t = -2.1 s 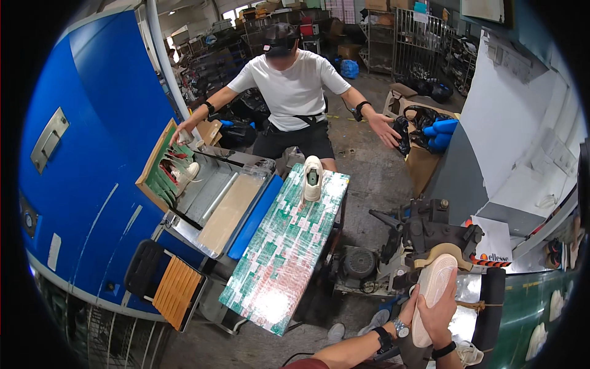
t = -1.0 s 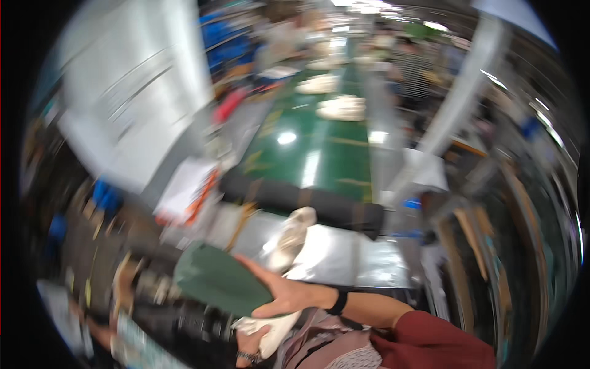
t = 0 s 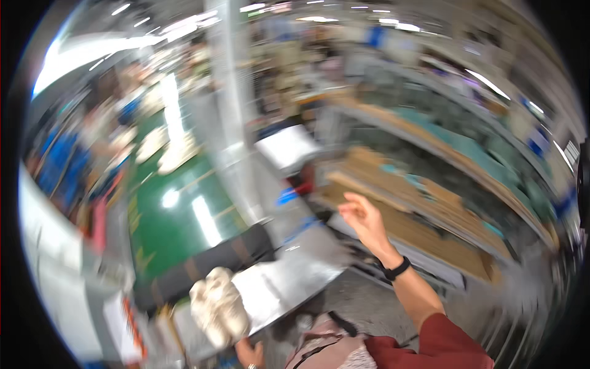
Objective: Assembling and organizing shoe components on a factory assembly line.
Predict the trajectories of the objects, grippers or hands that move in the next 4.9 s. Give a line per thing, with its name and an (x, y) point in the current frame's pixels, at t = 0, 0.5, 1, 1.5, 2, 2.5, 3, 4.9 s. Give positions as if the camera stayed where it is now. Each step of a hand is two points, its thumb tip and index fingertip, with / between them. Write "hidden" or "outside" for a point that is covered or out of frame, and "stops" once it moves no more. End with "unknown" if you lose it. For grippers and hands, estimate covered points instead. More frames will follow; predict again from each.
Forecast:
white sneaker: (228, 303) (239, 311) (234, 304) (181, 227) (169, 236) stops
white sneaker: (208, 312) (215, 318) (213, 315) (155, 219) stops
left hand: (257, 346)/(245, 341) outside outside outside (308, 359)/(308, 360) outside outside outside
right hand: (343, 216)/(343, 198) (222, 297)/(207, 285) (206, 298)/(210, 296) (175, 194)/(175, 197) (251, 334)/(249, 331) (294, 334)/(292, 331) (284, 335)/(283, 333) (273, 366)/(277, 367)

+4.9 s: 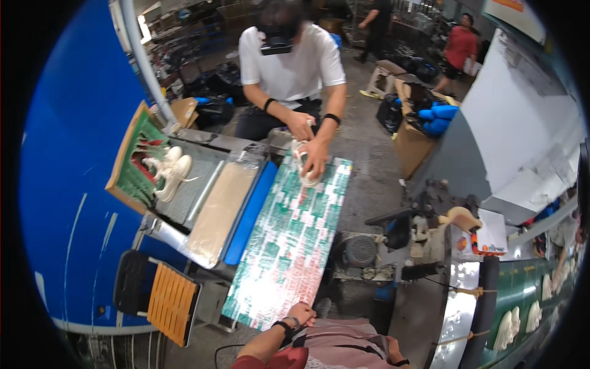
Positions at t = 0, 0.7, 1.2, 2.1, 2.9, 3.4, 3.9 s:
white sneaker: (306, 164) (306, 164) (306, 164) (289, 242) (452, 300) (451, 286) (446, 294)
left hand: (315, 313)/(315, 317) (311, 312)/(311, 316) (318, 279)/(316, 272) (275, 254)/(271, 230) (428, 308)/(449, 284) (437, 298)/(429, 268) (428, 278)/(437, 282)
right hand: (386, 339)/(381, 339) (372, 345)/(374, 343) (372, 343)/(374, 343) outside (454, 298)/(474, 276) (445, 284)/(464, 255) (443, 295)/(467, 271)

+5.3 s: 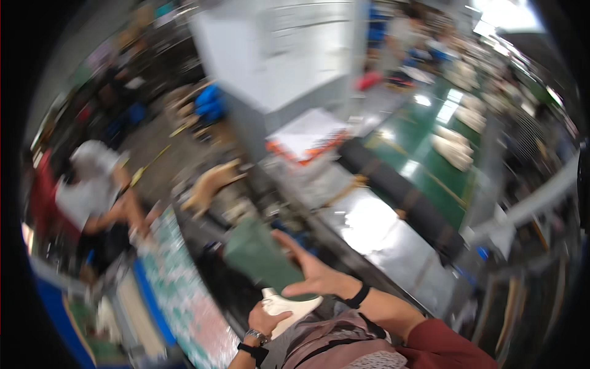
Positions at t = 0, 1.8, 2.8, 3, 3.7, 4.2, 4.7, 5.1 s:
white sneaker: (290, 312) (377, 238) stops
white sneaker: (146, 242) (146, 242) (146, 242) (146, 242) (146, 242) (146, 242) (173, 285) (220, 301)
green shoe last: (142, 238) (142, 238) (142, 238) (142, 238) (142, 238) (142, 238) (175, 241) (211, 242)
left hand: (290, 314)/(270, 304) (275, 344)/(274, 344) (240, 322)/(242, 323) (242, 321)/(243, 322) (241, 321)/(243, 322) (222, 315)/(219, 313) (172, 297)/(160, 290) (217, 314)/(205, 308)
right hand: (285, 292)/(279, 233) (364, 287)/(362, 284) (323, 291)/(323, 289) (324, 292)/(326, 288) (319, 296)/(322, 294) (320, 298)/(321, 297) (357, 315)/(357, 315) (350, 304)/(351, 301)

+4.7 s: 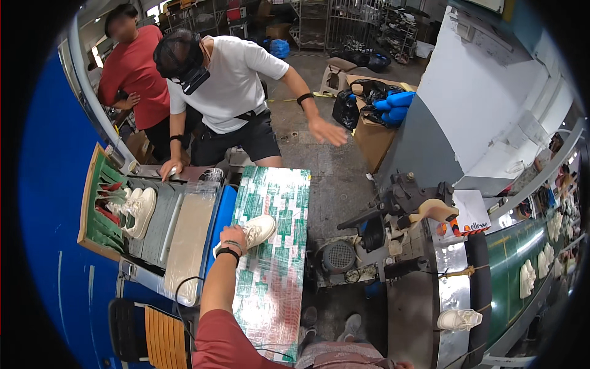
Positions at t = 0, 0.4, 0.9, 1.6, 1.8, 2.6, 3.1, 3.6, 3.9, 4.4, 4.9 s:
white sneaker: (249, 234) (312, 295) (439, 311) (440, 282) (440, 285) (430, 303) (446, 334) (456, 356) (469, 348) (480, 347) (461, 336)
green shoe last: (314, 211) (358, 243) (409, 279) hidden hidden hidden (360, 244) (502, 306) hidden hidden hidden
left hand: (245, 249)/(237, 232) (304, 308)/(292, 292) (415, 323)/(438, 302) (419, 292)/(414, 269) (416, 294)/(413, 290) (407, 322)/(413, 318) (343, 355)/(346, 339) (438, 346)/(443, 331) (453, 338)/(459, 327) (370, 344)/(369, 334) (288, 351)/(287, 352)
right hand: (399, 367)/(395, 367) (400, 356)/(398, 353) (454, 305)/(447, 282) (432, 283)/(452, 249) (432, 285)/(450, 252) (427, 314)/(455, 287) (406, 281)/(399, 266) unknown

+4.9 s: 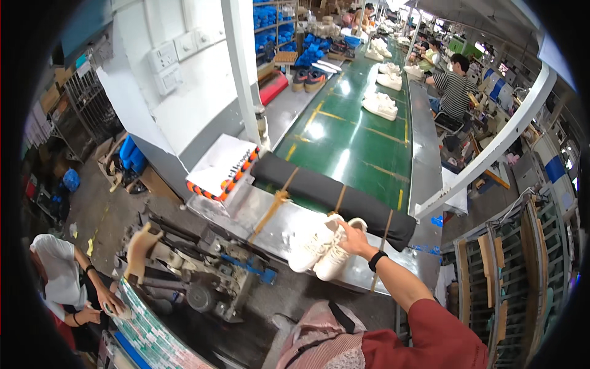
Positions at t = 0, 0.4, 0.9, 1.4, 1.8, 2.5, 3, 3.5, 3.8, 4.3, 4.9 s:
white sneaker: (313, 244) (309, 250) (338, 153) (358, 137) stops
white sneaker: (339, 251) (332, 262) (346, 177) (353, 150) stops
white sneaker: (118, 311) (118, 311) (118, 311) (118, 311) (118, 311) (118, 311) (118, 311) (118, 311) (154, 350) (201, 348) (225, 291)
green shoe last: (110, 316) (110, 316) (110, 316) (110, 316) (110, 316) (110, 316) (110, 316) (110, 316) (125, 311) (159, 298) (210, 277)
left hand: outside (256, 348)/(256, 348) (282, 334)/(279, 336) (295, 341)/(295, 344) (295, 349)/(295, 351) outside outside (176, 358)/(160, 352) (158, 358)/(143, 351) (205, 362)/(190, 352) (234, 315)/(213, 294)
right hand: (336, 245)/(335, 224) (324, 253)/(328, 245) (357, 168)/(355, 166) (297, 177)/(294, 174) (215, 359)/(201, 364) unknown

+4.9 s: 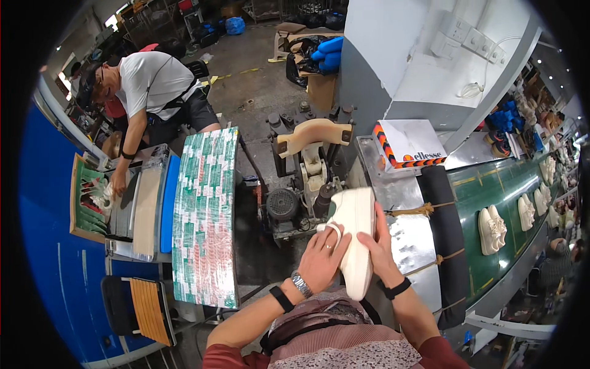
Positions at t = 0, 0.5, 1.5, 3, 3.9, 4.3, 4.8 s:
white sneaker: (356, 240) (346, 213) (356, 221) (439, 251) (425, 251) stops
left hand: (338, 263)/(351, 235) (342, 247)/(325, 214) (337, 215)/(361, 217) (405, 260)/(411, 241) (323, 292)/(322, 283) (265, 316)/(258, 315) (261, 278)/(258, 276)
right hand: (361, 234)/(375, 204) (334, 210)/(347, 169) (342, 226)/(365, 190) unknown

